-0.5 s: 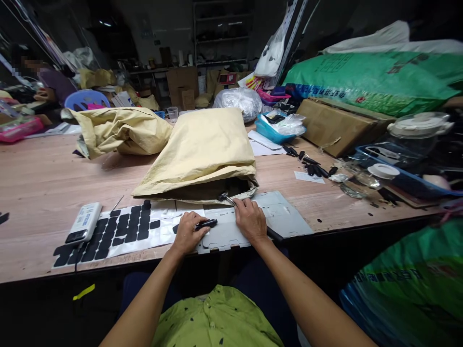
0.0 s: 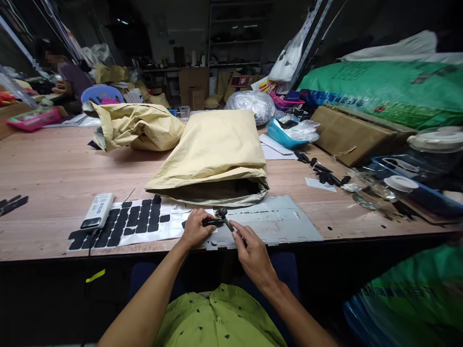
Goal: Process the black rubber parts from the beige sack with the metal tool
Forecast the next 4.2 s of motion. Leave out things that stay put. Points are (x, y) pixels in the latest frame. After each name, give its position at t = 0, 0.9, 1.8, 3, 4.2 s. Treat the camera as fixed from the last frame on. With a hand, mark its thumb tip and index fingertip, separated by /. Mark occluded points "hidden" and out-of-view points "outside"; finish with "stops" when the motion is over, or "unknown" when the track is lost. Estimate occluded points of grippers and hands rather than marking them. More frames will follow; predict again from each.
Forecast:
small metal hammer with black handle: (237, 238) (251, 220) (260, 219) (259, 218) (231, 237)
long black rubber part: (212, 223) (213, 222) (206, 276) hidden hidden
left hand: (214, 225)/(215, 220) (213, 226)/(214, 221) (205, 280)/(207, 273) unknown
right hand: (235, 232)/(229, 220) (246, 216)/(240, 206) (247, 206)/(244, 199) (246, 210)/(240, 200) (227, 233)/(219, 220)

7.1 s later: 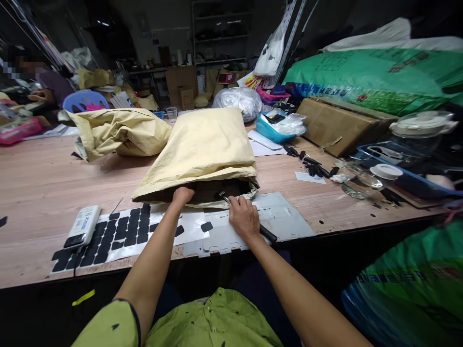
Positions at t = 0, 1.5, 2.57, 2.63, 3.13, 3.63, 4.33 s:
small metal hammer with black handle: (248, 217) (232, 239) (251, 216) (251, 215) (252, 217) (252, 216) (239, 225)
long black rubber part: hidden (203, 226) (211, 285) (206, 284) hidden hidden hidden
left hand: (194, 193)/(191, 191) (207, 229)/(208, 224) (212, 290)/(214, 285) (207, 290)/(209, 282) (188, 201)/(191, 202) unknown
right hand: (232, 205)/(230, 198) (230, 238)/(222, 224) (236, 205)/(233, 198) (236, 205)/(233, 198) (237, 205)/(233, 198) (236, 205)/(233, 197) (232, 218)/(227, 209)

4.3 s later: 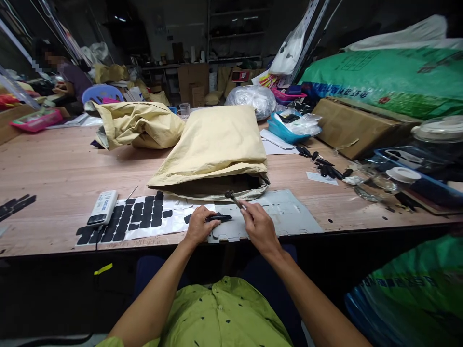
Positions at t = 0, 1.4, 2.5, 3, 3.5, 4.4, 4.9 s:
small metal hammer with black handle: (249, 216) (260, 211) (261, 211) (261, 211) (261, 210) (250, 211) (237, 235)
right hand: (243, 210)/(238, 201) (246, 198)/(242, 192) (245, 199)/(243, 192) (245, 198)/(243, 192) (245, 199)/(243, 192) (244, 205)/(239, 196) (234, 230)/(227, 219)

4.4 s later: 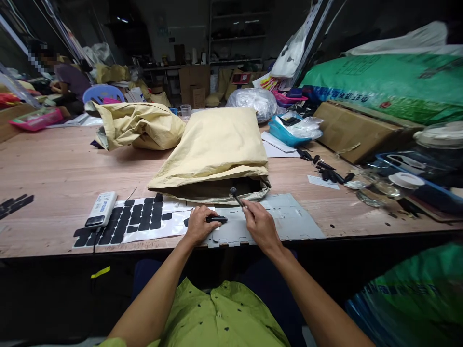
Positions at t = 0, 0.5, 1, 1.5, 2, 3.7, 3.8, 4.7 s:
small metal hammer with black handle: (250, 214) (237, 239) (249, 227) (264, 215) stops
left hand: (219, 223)/(218, 217) (219, 222)/(220, 219) (220, 222)/(219, 218) (222, 222)/(220, 218) (211, 276)/(211, 276) unknown
right hand: (244, 208)/(240, 199) (234, 234)/(228, 222) (245, 223)/(239, 213) (246, 204)/(244, 197) stops

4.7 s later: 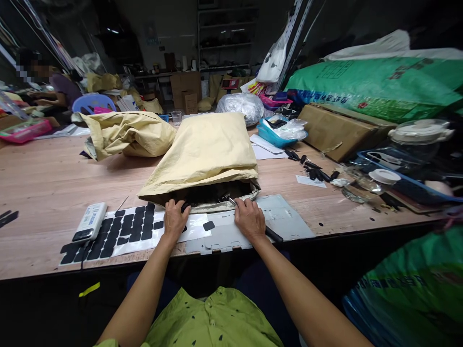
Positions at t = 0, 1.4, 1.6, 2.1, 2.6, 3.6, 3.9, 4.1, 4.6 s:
small metal hammer with black handle: (254, 219) (228, 245) (233, 243) (249, 224) (254, 228) (254, 228) (253, 227) (253, 228) (229, 243)
long black rubber part: hidden (204, 229) (207, 229) (207, 229) (216, 278) hidden hidden hidden hidden
left hand: (188, 206)/(185, 201) (209, 231)/(212, 227) (209, 231)/(212, 226) (209, 232)/(210, 226) (217, 283)/(220, 274) (179, 203)/(177, 205) (206, 226)/(206, 223) (208, 230)/(208, 225) (208, 230)/(208, 225)
right hand: (238, 207)/(236, 201) (226, 244)/(217, 231) (230, 242)/(222, 227) (241, 215)/(235, 206) (239, 214)/(235, 205) (239, 214)/(235, 205) (239, 214)/(235, 206) (239, 213)/(235, 205) (225, 239)/(217, 226)

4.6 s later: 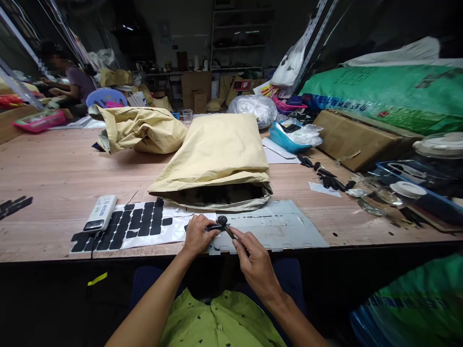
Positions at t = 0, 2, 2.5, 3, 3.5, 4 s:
small metal hammer with black handle: (240, 245) (268, 221) (267, 220) (243, 240) (241, 243) (262, 220)
left hand: (216, 230)/(216, 225) (185, 191)/(182, 192) (222, 233)/(220, 227) (221, 232)/(216, 226) stops
right hand: (236, 241)/(228, 227) (253, 207)/(249, 198) (253, 207)/(249, 198) (239, 233)/(232, 222) (238, 241)/(230, 225) (252, 205)/(246, 197)

